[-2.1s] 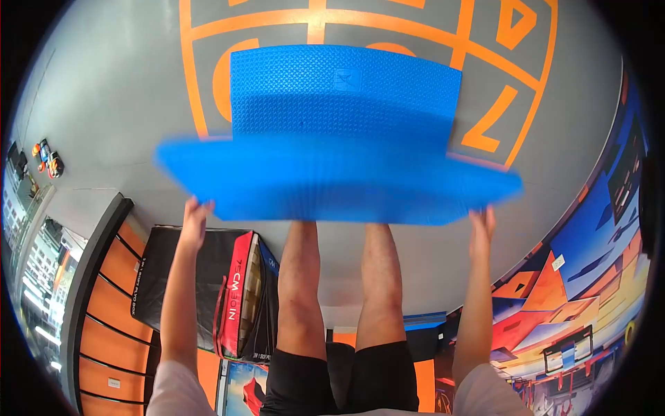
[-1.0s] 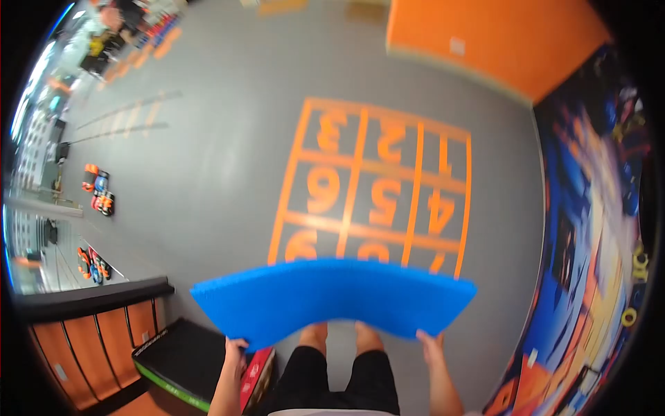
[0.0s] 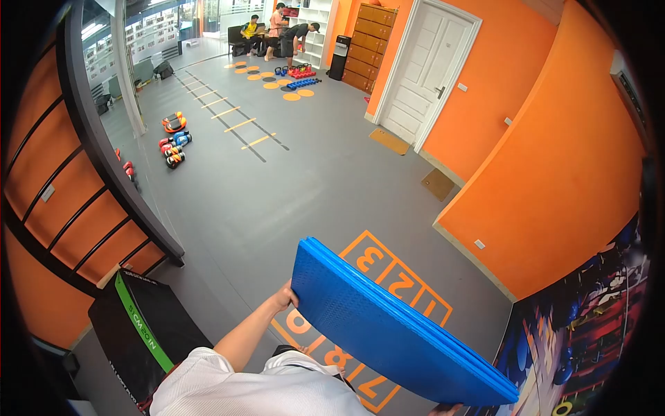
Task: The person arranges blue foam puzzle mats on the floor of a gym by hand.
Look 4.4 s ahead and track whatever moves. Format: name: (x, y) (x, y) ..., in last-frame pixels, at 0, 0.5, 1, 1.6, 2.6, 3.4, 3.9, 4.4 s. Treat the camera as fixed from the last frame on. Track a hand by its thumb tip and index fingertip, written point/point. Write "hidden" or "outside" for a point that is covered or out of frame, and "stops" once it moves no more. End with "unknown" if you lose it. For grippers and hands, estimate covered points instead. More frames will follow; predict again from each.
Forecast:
blue folding foam mat: (387, 331) (439, 346) (476, 383) outside hidden hidden hidden hidden
left hand: (295, 304)/(313, 281) (369, 333)/(376, 318) (443, 347)/(449, 339) (509, 369)/(510, 371) unknown

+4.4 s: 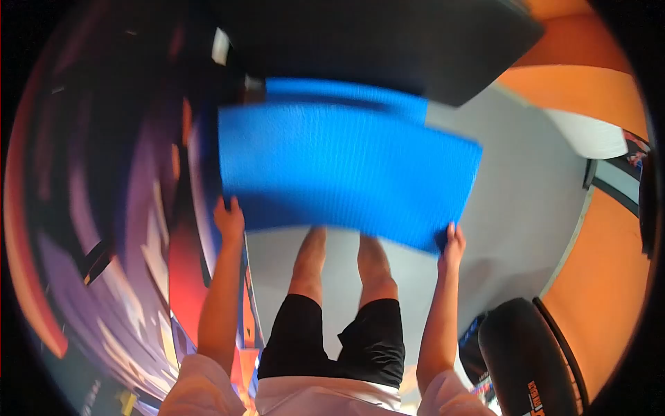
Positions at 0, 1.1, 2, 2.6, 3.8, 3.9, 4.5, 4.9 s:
blue folding foam mat: (345, 172) (343, 122) stops
right hand: (451, 225)/(448, 221) (429, 266)/(417, 244) (407, 359)/(402, 355) (524, 341)/(521, 331) (466, 320)/(462, 322) (458, 328)/(454, 330) (442, 367)/(435, 359) (473, 359)/(464, 353)

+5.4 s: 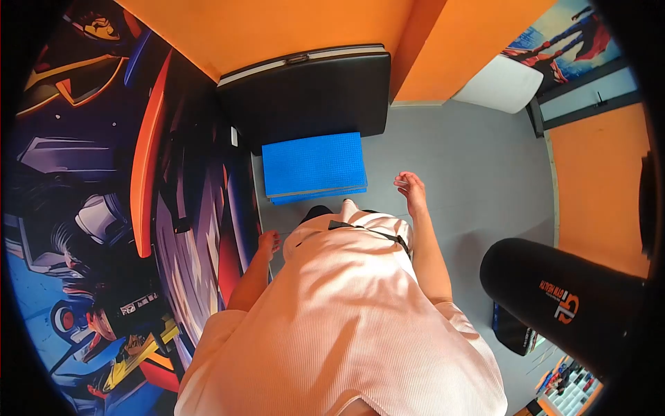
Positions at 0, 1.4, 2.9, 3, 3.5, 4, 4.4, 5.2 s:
blue folding foam mat: (314, 164) (315, 179) (191, 182) (173, 207) (252, 355) (395, 412) outside outside
left hand: (273, 231)/(276, 231) (274, 180)/(267, 184) (162, 292)/(159, 272) (174, 318)/(168, 302) (353, 401)/(351, 394) (482, 378)/(471, 372) (496, 390)/(490, 386) outside
right hand: (407, 174)/(401, 174) (355, 157)/(358, 161) (334, 84)/(334, 64) (291, 82)/(287, 62) (194, 219)/(191, 218) (280, 379)/(273, 378) outside outside

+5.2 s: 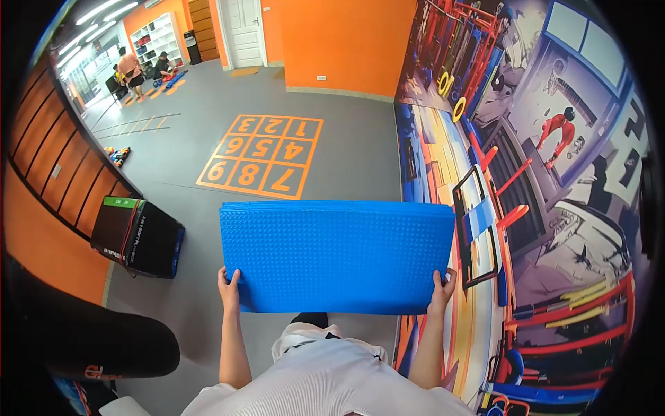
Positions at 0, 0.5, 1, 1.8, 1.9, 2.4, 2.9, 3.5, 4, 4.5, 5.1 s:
blue folding foam mat: (337, 258) (375, 153) (375, 113) (360, 78) (360, 75) (366, 75) (372, 78) (377, 38) (382, 33) stops
left hand: (236, 272)/(229, 266) (298, 151)/(291, 150) (319, 111)/(311, 109) (317, 76)/(311, 77) (319, 71)/(314, 72) (335, 68)/(329, 67) (340, 68)/(336, 70) (349, 30)/(344, 30) (374, 29)/(374, 26) (368, 30)/(368, 28) (364, 7)/(364, 4)
right hand: (436, 275)/(444, 272) (445, 184)/(452, 183) (431, 135)/(436, 135) (404, 87)/(408, 88) (404, 84)/(407, 86) (401, 84)/(404, 88) (401, 84)/(406, 88) (405, 38)/(409, 40) (393, 41)/(395, 43) (396, 36)/(399, 36) (407, 13)/(410, 12)

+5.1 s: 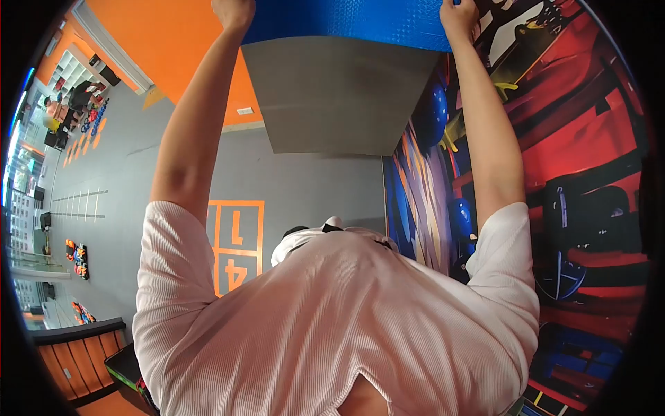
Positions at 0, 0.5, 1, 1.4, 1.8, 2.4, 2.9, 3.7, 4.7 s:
blue folding foam mat: (341, 73) (341, 63) (340, 46) (331, 133) (327, 215) (334, 235) (340, 263) (341, 282) (318, 355)

